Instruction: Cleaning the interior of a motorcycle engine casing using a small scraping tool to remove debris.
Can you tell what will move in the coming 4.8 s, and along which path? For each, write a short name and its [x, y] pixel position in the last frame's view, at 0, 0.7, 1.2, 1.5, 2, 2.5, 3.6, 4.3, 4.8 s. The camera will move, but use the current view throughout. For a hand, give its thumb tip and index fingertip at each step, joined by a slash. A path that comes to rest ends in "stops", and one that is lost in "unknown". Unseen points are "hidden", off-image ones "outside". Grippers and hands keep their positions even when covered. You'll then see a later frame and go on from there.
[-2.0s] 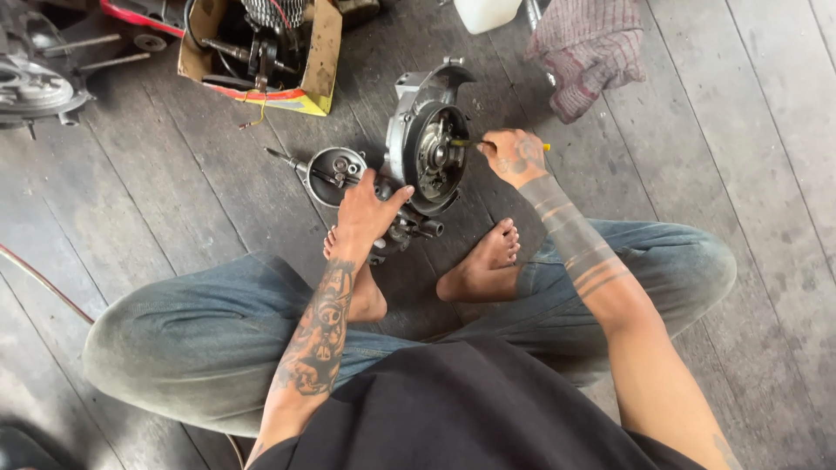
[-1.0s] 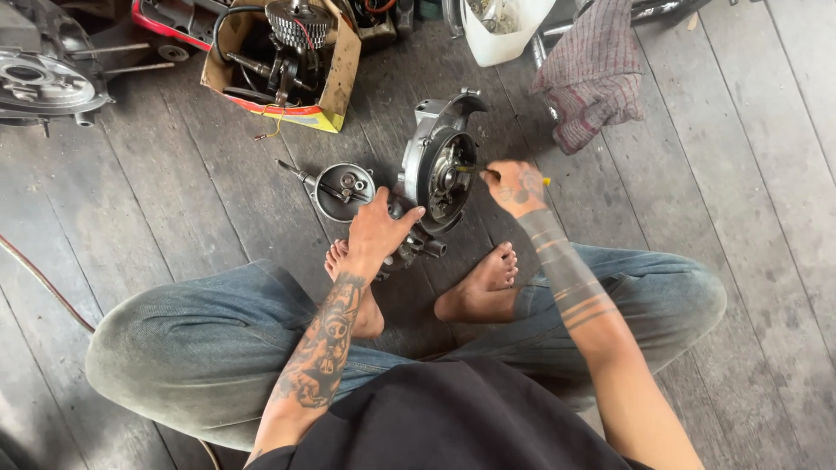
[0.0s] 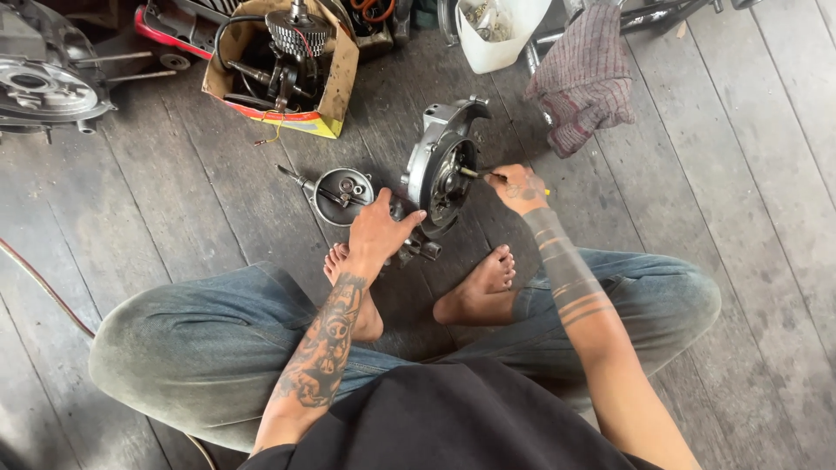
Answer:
small yellow-handled brush: [504, 181] [506, 189] [505, 176] [524, 179] [507, 173] [501, 195] [498, 209] [488, 223] [478, 220]
right hand: [491, 180]/[493, 182] [497, 185]/[499, 184] [488, 176]/[492, 178] [507, 180]/[511, 180] [494, 168]/[501, 175] [491, 193]/[493, 191] [491, 203]/[491, 207] [476, 208]/[476, 211] [472, 219]/[473, 212]

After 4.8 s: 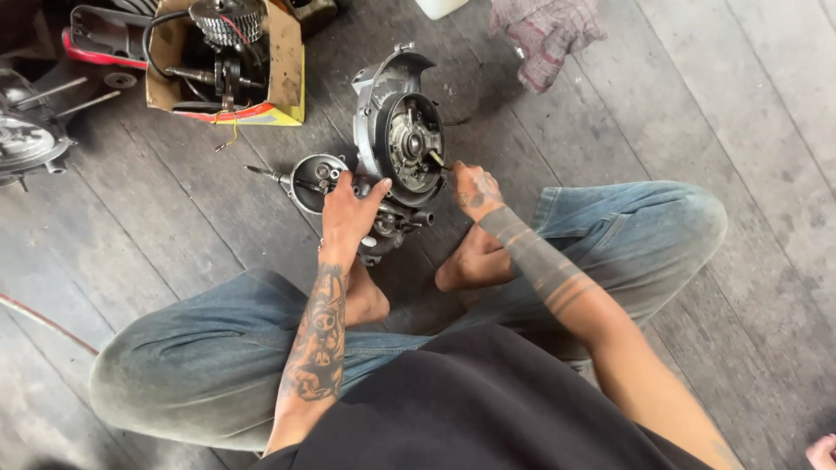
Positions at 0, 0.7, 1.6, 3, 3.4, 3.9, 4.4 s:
small yellow-handled brush: [464, 179] [461, 165] [460, 149] [462, 144] [470, 160] [468, 167] [465, 151]
right hand: [457, 179]/[457, 171] [452, 158]/[455, 161] [449, 149]/[449, 140] [453, 145]/[450, 133] [463, 157]/[460, 143] [458, 158]/[460, 154] [449, 146]/[447, 137]

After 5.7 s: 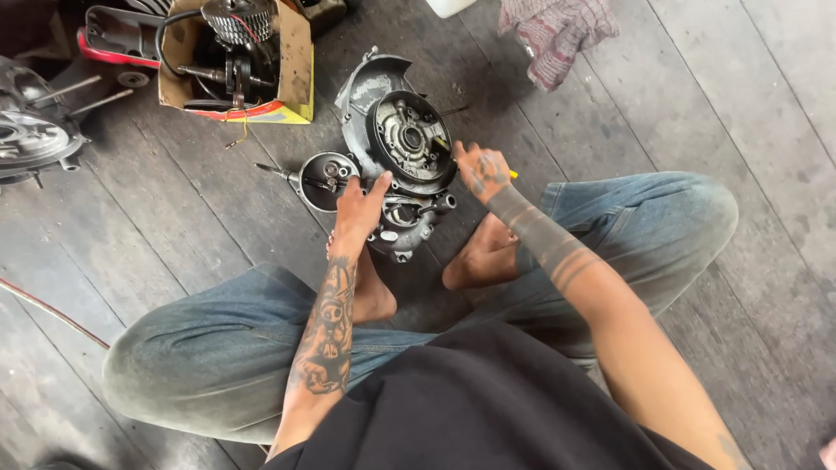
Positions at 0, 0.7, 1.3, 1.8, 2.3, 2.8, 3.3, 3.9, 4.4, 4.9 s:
silver engine casing half: [400, 154] [400, 156] [398, 162] [396, 162] [396, 169] [394, 166] [397, 161] [390, 159] [395, 172] [396, 167]
small yellow-handled brush: [474, 158] [474, 155] [454, 175] [459, 158] [463, 159] [458, 156] [453, 159] [452, 151] [451, 150] [451, 158]
left hand: [388, 174]/[361, 183] [384, 177]/[363, 184] [383, 190]/[365, 191] [379, 193]/[363, 194] [376, 188]/[359, 192] stops
right hand: [467, 162]/[462, 148] [479, 161]/[473, 148] [456, 181]/[447, 155] [463, 170]/[449, 146] [461, 172]/[449, 148] [463, 170]/[446, 146] [450, 167]/[445, 147] [447, 172]/[444, 135] [451, 164]/[444, 131] [447, 171]/[445, 146]

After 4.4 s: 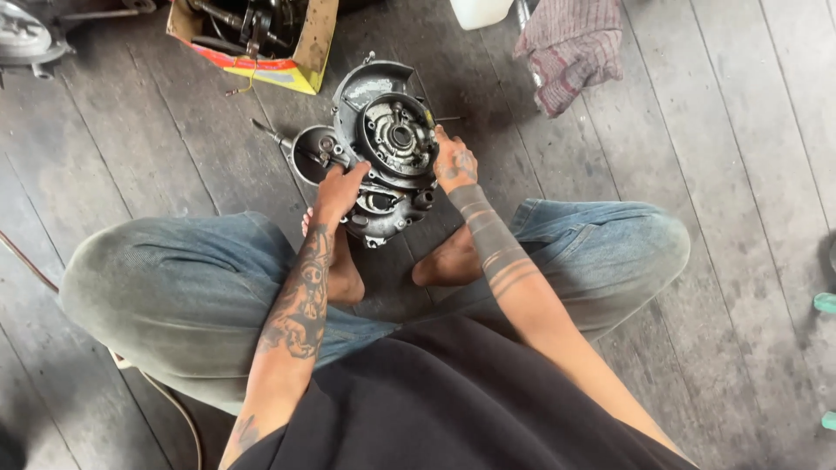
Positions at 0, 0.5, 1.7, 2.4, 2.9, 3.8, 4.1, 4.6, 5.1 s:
silver engine casing half: [388, 151] [392, 145] [390, 137] [392, 133] [396, 132] [398, 129] [399, 136] stops
small yellow-handled brush: [444, 145] [443, 151] [447, 146] [445, 135] [444, 113] [451, 123] [455, 129] [450, 124] [450, 134]
left hand: [367, 159]/[345, 165] [373, 154]/[350, 165] [371, 147]/[354, 162] [375, 145]/[357, 159] [372, 140]/[356, 155] [382, 146]/[362, 158] [389, 151]/[365, 158] [385, 148]/[365, 159] [391, 152]/[367, 158]
right hand: [442, 158]/[441, 125] [438, 162]/[440, 139] [447, 162]/[438, 134] [443, 155]/[442, 120] [449, 124]/[435, 106] [444, 136]/[448, 120] [443, 123]/[451, 122] [447, 133]/[443, 118] [445, 140]/[442, 124]

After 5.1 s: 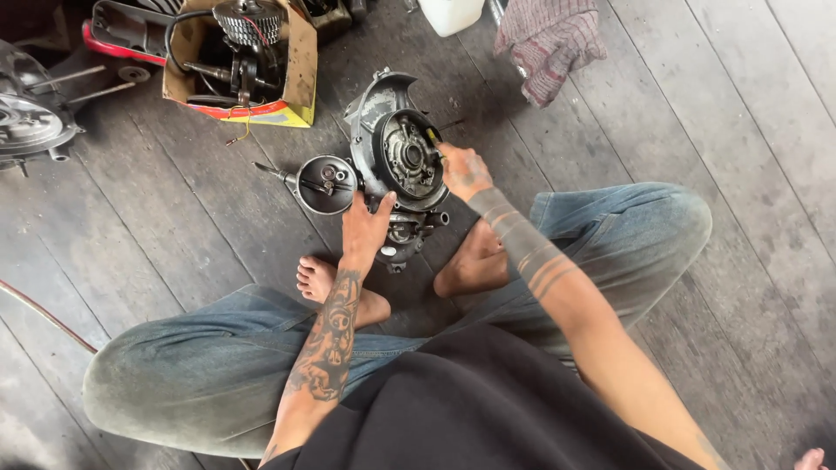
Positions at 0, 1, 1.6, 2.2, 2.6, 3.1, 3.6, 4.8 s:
silver engine casing half: [401, 168] [395, 169] [397, 163] [397, 163] [408, 161] [412, 161] [418, 161] [412, 159]
small yellow-handled brush: [448, 154] [450, 162] [457, 173] [451, 151] [456, 179] [448, 198] [444, 205] [438, 199]
left hand: [391, 190]/[369, 196] [376, 183]/[361, 195] [381, 182]/[359, 191] [383, 184]/[364, 194] [396, 190]/[370, 190] [402, 197]/[373, 191] [407, 204]/[377, 197] [399, 204]/[370, 198]
right hand: [444, 161]/[438, 145] [453, 174]/[443, 154] [451, 191]/[444, 162] [449, 163]/[441, 147] [456, 185]/[449, 173] [439, 210]/[441, 191] [446, 211]/[443, 200] [435, 205]/[440, 206]

